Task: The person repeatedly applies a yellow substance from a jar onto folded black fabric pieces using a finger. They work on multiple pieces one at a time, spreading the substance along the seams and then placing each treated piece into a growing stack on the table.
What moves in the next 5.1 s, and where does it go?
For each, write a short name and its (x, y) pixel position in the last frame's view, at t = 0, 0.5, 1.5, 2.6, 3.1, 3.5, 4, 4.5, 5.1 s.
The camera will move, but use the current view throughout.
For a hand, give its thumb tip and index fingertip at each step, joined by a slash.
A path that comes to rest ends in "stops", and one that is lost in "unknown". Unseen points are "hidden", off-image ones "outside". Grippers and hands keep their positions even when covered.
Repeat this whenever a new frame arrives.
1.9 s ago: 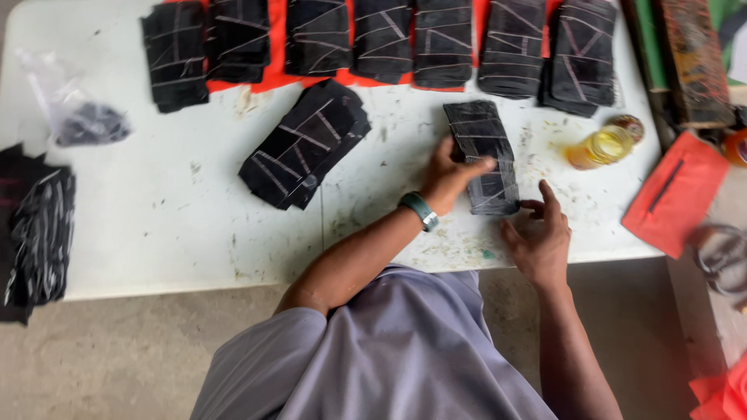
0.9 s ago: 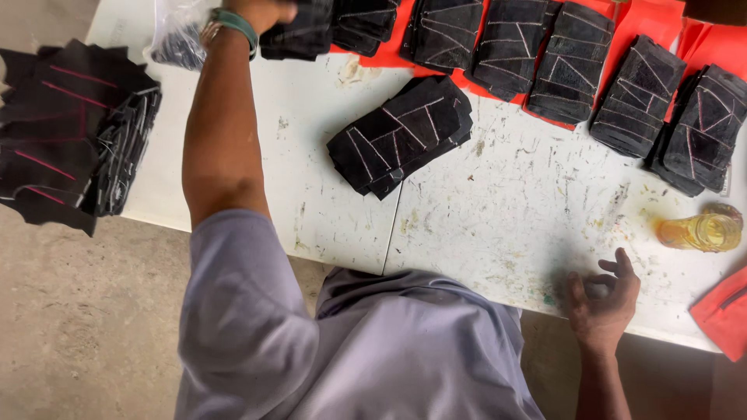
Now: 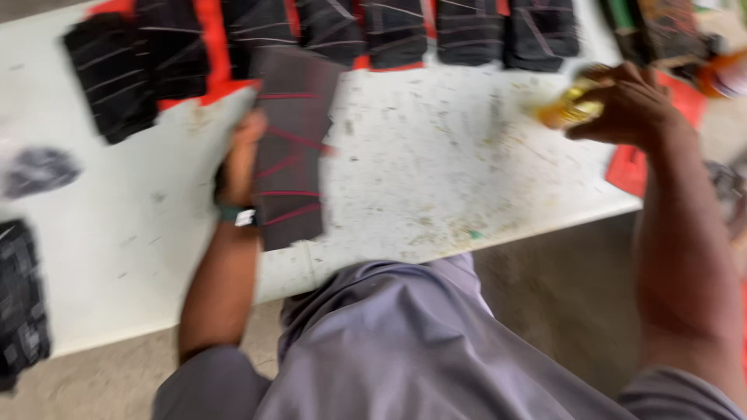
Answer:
black patchwork fabric piece with red seams: (292, 146) (404, 155) (496, 180) (491, 182) stops
left hand: (293, 137)/(311, 98) (392, 127)/(426, 110) (505, 177)/(514, 155) (501, 175)/(510, 154) stops
right hand: (567, 140)/(569, 104) (598, 138)/(595, 99) (552, 232)/(556, 179) (548, 216)/(543, 175) (534, 231)/(526, 179) (503, 247)/(495, 194) (483, 265)/(458, 228) (512, 263)/(486, 210) (534, 228)/(515, 194)

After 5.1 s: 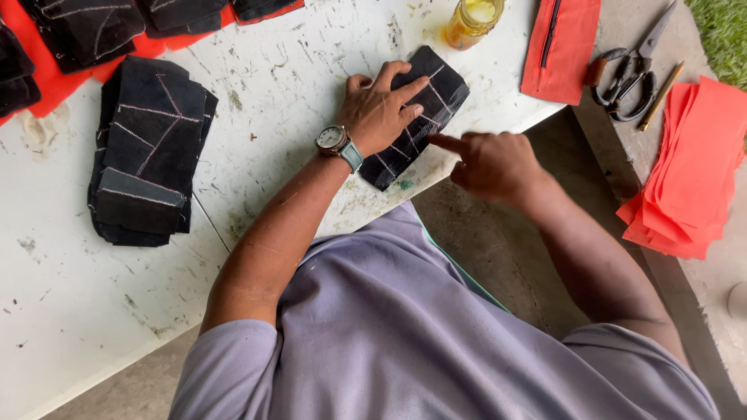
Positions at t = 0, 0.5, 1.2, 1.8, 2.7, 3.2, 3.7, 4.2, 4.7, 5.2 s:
black patchwork fabric piece with red seams: (410, 118) (407, 107) (367, 84) (371, 66) (369, 71) (353, 97) (368, 101) (365, 95) (361, 90) (361, 98)
left hand: (419, 106)/(424, 77) (406, 105)/(423, 72) (362, 126)/(364, 93) (379, 113)/(384, 79) (376, 115)/(383, 83) (388, 128)/(361, 109) (361, 121)/(372, 95) (353, 119)/(367, 89) (352, 114)/(366, 84) (350, 120)/(365, 90)
right hand: (466, 157)/(442, 124) (472, 153)/(444, 133) (490, 43)/(471, 7) (465, 165)/(447, 90) (442, 173)/(412, 122) (470, 93)/(464, 62) (479, 55)/(470, 23) (467, 151)/(443, 54) (414, 194)/(378, 128) (429, 119)/(406, 53)

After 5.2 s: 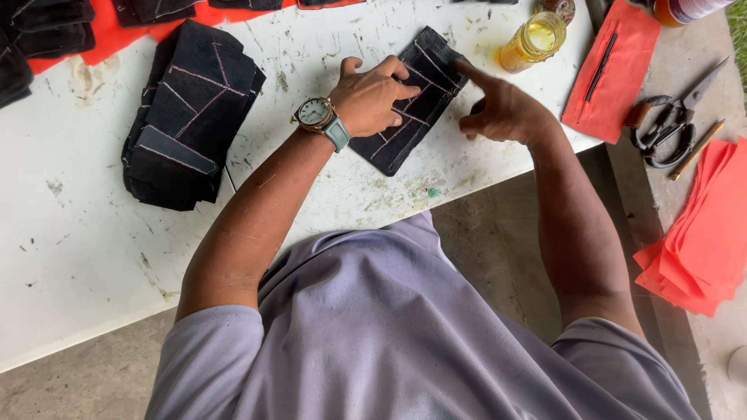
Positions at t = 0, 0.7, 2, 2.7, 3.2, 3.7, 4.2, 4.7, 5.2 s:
black patchwork fabric piece with red seams: (409, 102) (414, 100) (408, 103) (397, 101) (400, 74) (407, 75) (406, 76) (403, 74) (407, 63)
left hand: (395, 121)/(414, 95) (395, 119)/(416, 93) (398, 120)/(415, 94) (397, 130)/(383, 94) (410, 114)/(397, 76) (417, 108)/(397, 73) (416, 110)/(396, 70) (414, 108)/(396, 65) (416, 105)/(396, 57)
right hand: (472, 132)/(460, 66) (450, 166)/(432, 143) (439, 197)/(401, 155) (553, 79)/(552, 48) (543, 96)/(552, 36) (456, 189)/(458, 116) (454, 178)/(448, 114) (451, 171)/(431, 136) (458, 159)/(450, 113)

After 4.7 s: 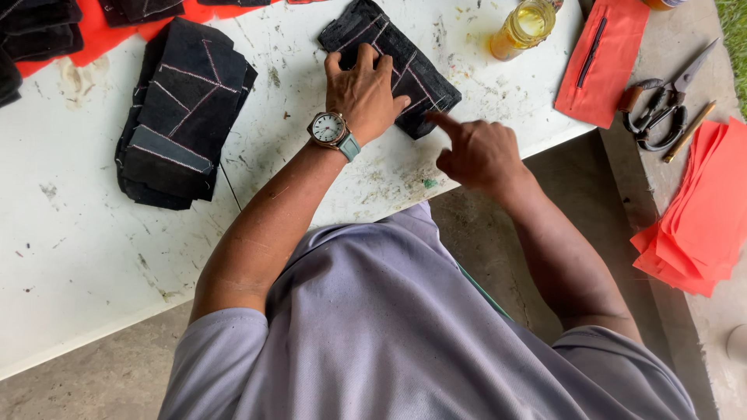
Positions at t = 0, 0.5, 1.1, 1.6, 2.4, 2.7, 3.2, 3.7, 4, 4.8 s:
black patchwork fabric piece with red seams: (390, 69) (392, 57) (385, 61) (357, 24) outside outside stops
black patchwork fabric piece with gray stripe: (186, 112) (186, 112) (186, 112) (186, 112) (186, 112) (186, 112) (182, 103) (289, 43) (348, 60) (411, 76)
left hand: (405, 102)/(385, 59) (406, 98)/(384, 50) (367, 45)/(339, 19) (379, 59)/(348, 9) outside outside (234, 133)/(196, 69) (241, 45)/(231, 83) (304, 49)/(297, 86) (405, 107)/(413, 73)
right hand: (444, 164)/(422, 129) (450, 152)/(440, 106) (442, 159)/(426, 118) (436, 148)/(433, 130) (467, 137)/(469, 108) (455, 144)/(456, 117) (557, 49)/(574, 9) (531, 57)/(533, 22) (537, 50)/(535, 9) (512, 148)/(505, 75)

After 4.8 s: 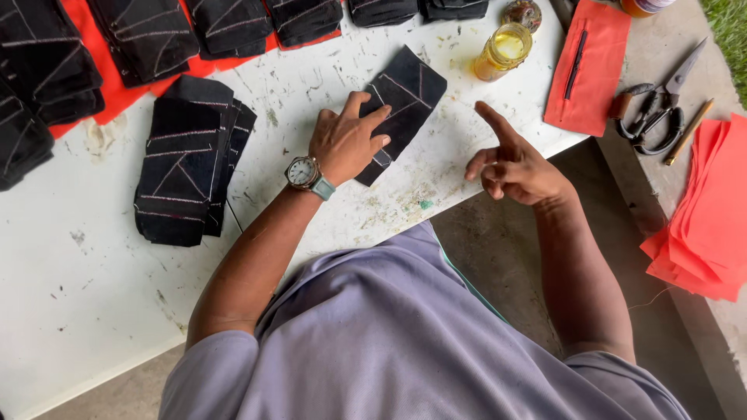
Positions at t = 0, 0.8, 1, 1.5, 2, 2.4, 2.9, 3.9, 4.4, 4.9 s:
black patchwork fabric piece with gray stripe: (386, 115) (388, 121) (387, 119) (387, 133) (387, 132) (388, 131) (389, 130) (368, 126) (369, 108) (373, 96)
left hand: (385, 143)/(389, 112) (371, 148)/(382, 118) (373, 150)/(383, 119) (373, 162)/(383, 131) (372, 161)/(384, 130) (373, 158)/(385, 130) (375, 156)/(386, 128) (376, 152)/(364, 120) (382, 141)/(380, 109) (385, 140)/(388, 100)
right hand: (487, 176)/(475, 107) (426, 213)/(401, 147) (413, 233)/(378, 183) (450, 161)/(439, 105) (420, 216)/(389, 157) (406, 206)/(369, 177) (404, 216)/(369, 185) (476, 110)/(472, 85) (515, 77)/(496, 49) (477, 175)/(451, 112)

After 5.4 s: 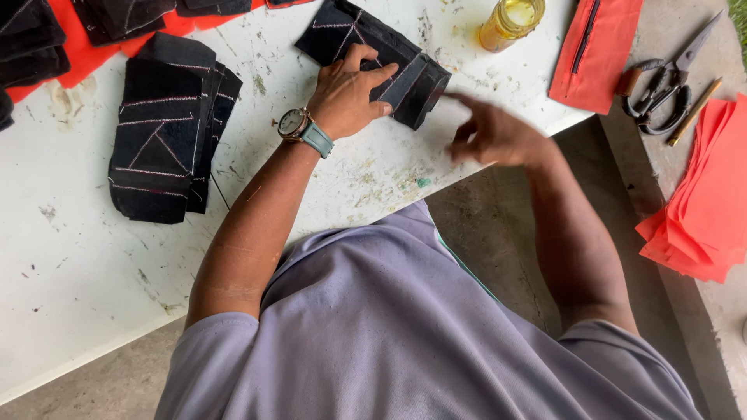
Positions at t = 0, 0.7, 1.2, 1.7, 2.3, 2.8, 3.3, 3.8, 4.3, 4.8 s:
black patchwork fabric piece with gray stripe: (373, 62) (376, 73) (389, 97) (395, 90) stops
left hand: (388, 115)/(392, 70) (383, 113)/(391, 70) (376, 113)/(396, 88) (375, 112)/(394, 79) stops
right hand: (444, 165)/(424, 99) (454, 160)/(435, 126) (517, 65)/(506, 32) (537, 107)/(525, 31) (444, 175)/(434, 94) (461, 129)/(449, 74) (452, 126)/(434, 69) (462, 140)/(457, 71) (453, 136)/(442, 112) (523, 65)/(518, 37)

